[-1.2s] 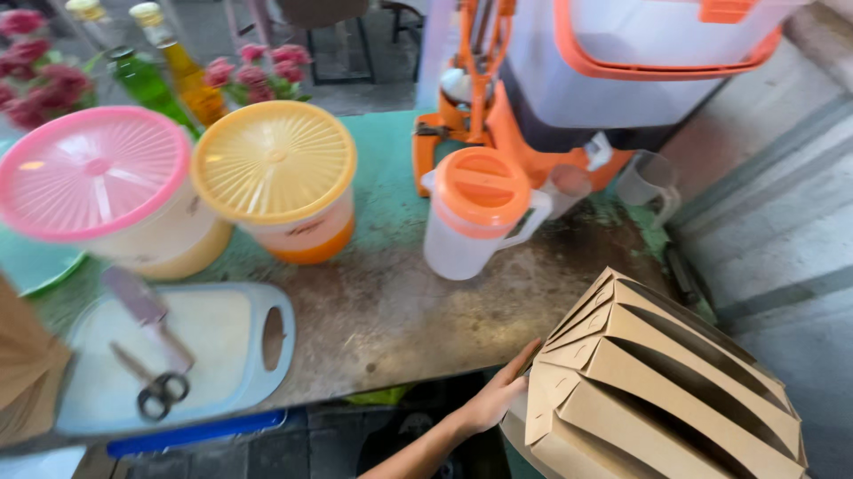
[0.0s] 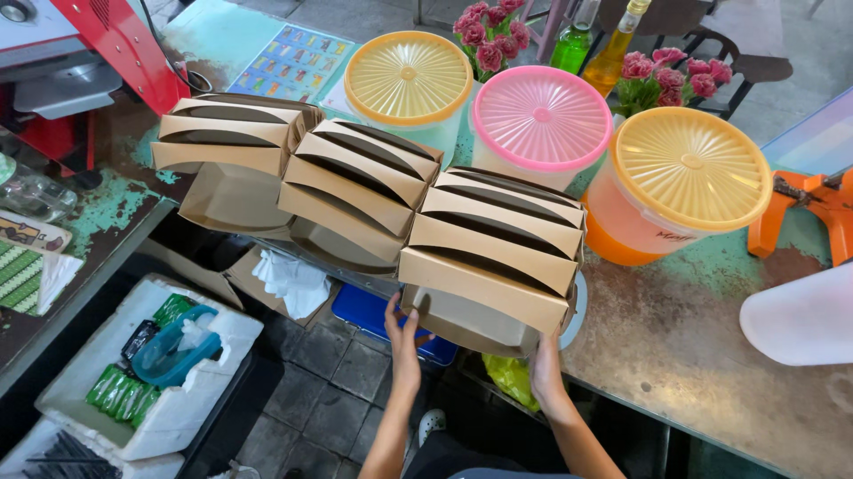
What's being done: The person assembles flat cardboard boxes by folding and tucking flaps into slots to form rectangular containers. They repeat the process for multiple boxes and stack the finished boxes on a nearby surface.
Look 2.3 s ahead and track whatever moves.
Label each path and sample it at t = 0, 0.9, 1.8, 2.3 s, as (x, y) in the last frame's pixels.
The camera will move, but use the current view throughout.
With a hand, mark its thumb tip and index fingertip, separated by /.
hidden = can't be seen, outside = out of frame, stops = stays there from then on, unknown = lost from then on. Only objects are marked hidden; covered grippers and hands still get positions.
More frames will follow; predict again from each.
left hand: (408, 313)/(397, 295) outside outside outside
right hand: (547, 313)/(542, 295) outside outside outside

